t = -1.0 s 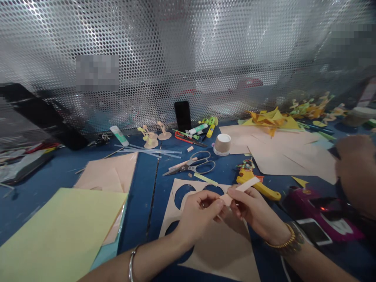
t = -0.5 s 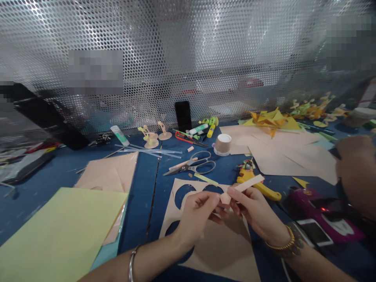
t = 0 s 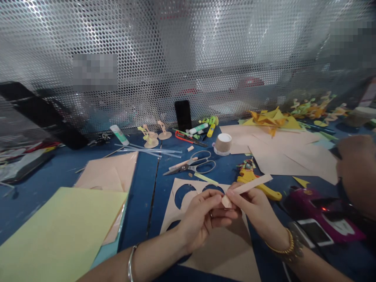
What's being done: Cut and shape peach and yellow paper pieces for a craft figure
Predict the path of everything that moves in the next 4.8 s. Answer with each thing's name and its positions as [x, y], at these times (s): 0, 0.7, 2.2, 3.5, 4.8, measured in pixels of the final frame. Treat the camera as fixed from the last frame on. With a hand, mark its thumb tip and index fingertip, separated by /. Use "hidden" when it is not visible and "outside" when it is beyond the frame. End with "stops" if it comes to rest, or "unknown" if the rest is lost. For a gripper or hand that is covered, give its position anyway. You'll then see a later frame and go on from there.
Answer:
peach paper strip: [242, 189] [240, 187] [245, 198] [235, 189] [230, 191]
left hand: [224, 194]/[224, 198] [223, 194]/[224, 199] [221, 199]/[221, 192] [225, 201]/[220, 197] [222, 204]/[222, 195]
right hand: [226, 191]/[229, 202] [226, 193]/[230, 203] [222, 201]/[225, 206] [226, 192]/[230, 194] [224, 191]/[231, 204]

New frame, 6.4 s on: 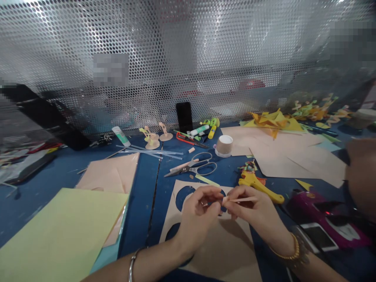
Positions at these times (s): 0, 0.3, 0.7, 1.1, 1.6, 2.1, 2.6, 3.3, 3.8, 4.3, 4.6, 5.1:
peach paper strip: [234, 201] [230, 199] [229, 200] [229, 198] [224, 195] [226, 204] [222, 200] [222, 199] [218, 197] [219, 200] [221, 202] [222, 202]
left hand: [221, 205]/[222, 194] [222, 201]/[223, 199] [223, 202]/[224, 203] [225, 205]/[224, 205] [227, 201]/[221, 201] [228, 205]/[220, 192] [224, 200]/[222, 195] [220, 197]/[219, 199] [217, 193]/[216, 195] [216, 192]/[216, 196] [215, 192]/[215, 195] [219, 195]/[218, 200]
right hand: [224, 204]/[230, 205] [226, 199]/[228, 204] [226, 200]/[230, 203] [226, 197]/[232, 196] [234, 197]/[228, 195] [227, 200]/[222, 201] [223, 201]/[219, 203] [221, 200]/[225, 199] [221, 200]/[225, 197] [220, 202]/[222, 197] [228, 197]/[224, 197] [221, 202]/[221, 204]

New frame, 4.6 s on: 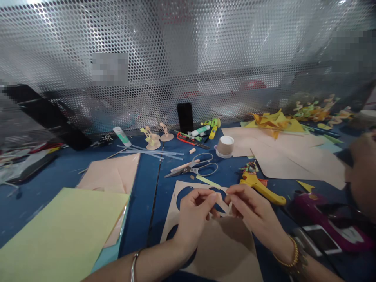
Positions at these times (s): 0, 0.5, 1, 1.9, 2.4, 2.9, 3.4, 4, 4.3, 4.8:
left hand: [216, 193]/[216, 196] [220, 196]/[219, 201] [223, 198]/[222, 201] [219, 196]/[221, 199] [222, 198]/[222, 201] [221, 197]/[223, 202] [221, 197]/[222, 202] [219, 198]/[222, 198] [222, 200]/[224, 199] [221, 196]/[222, 199]
right hand: [230, 198]/[226, 198] [222, 203]/[223, 205] [224, 203]/[224, 199] [223, 200]/[222, 206] [223, 200]/[225, 208] [224, 200]/[223, 208] [223, 199]/[224, 208] [224, 200]/[226, 209] [225, 198]/[225, 207] [225, 197]/[222, 195]

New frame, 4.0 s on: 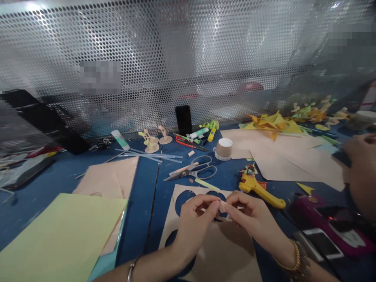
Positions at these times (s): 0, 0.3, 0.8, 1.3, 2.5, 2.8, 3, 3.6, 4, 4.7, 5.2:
right hand: [223, 204]/[225, 213] [224, 202]/[225, 211] [224, 201]/[221, 199] [226, 203]/[223, 206] [221, 203]/[225, 204] [221, 204]/[225, 205] [221, 204]/[224, 205] [221, 203]/[225, 203] [220, 202]/[225, 203] [221, 201]/[226, 203] [222, 200]/[220, 200]

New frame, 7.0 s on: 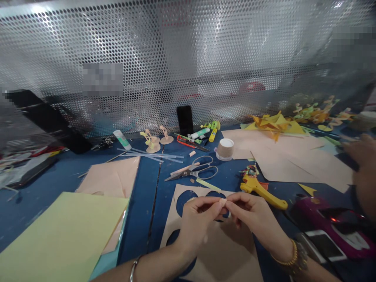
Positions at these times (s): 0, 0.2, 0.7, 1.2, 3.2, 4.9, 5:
peach paper strip: [223, 202] [222, 201] [200, 187] [193, 175] [204, 183] [223, 199] [215, 199]
grey-handled scissors: [192, 171] [192, 171] [192, 171] [185, 172] [238, 202] hidden hidden
left hand: [224, 201]/[223, 201] [224, 201]/[225, 201] [205, 185]/[204, 187] [196, 175]/[198, 172] [206, 182]/[204, 182] [231, 200]/[223, 197] [222, 198]/[215, 193]
right hand: [223, 202]/[224, 207] [223, 200]/[224, 207] [241, 196]/[235, 196] [196, 173]/[196, 167] [251, 225]/[250, 212] unknown

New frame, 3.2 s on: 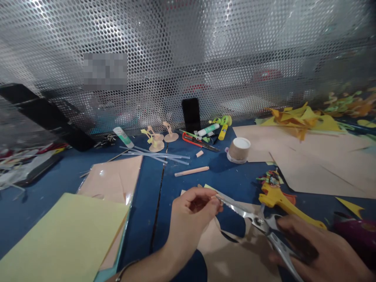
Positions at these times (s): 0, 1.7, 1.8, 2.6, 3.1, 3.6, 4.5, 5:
peach paper strip: [216, 200] [247, 232] [236, 231] [219, 217] [222, 221] [224, 225] [226, 232] [226, 234]
grey-handled scissors: [260, 222] hidden hidden [183, 261] stops
left hand: [220, 198]/[217, 198] [262, 241]/[244, 224] [249, 238]/[233, 218] [223, 234]/[215, 208] [223, 234]/[219, 210] [225, 236]/[222, 213] [226, 235]/[222, 214] [225, 233]/[223, 218]

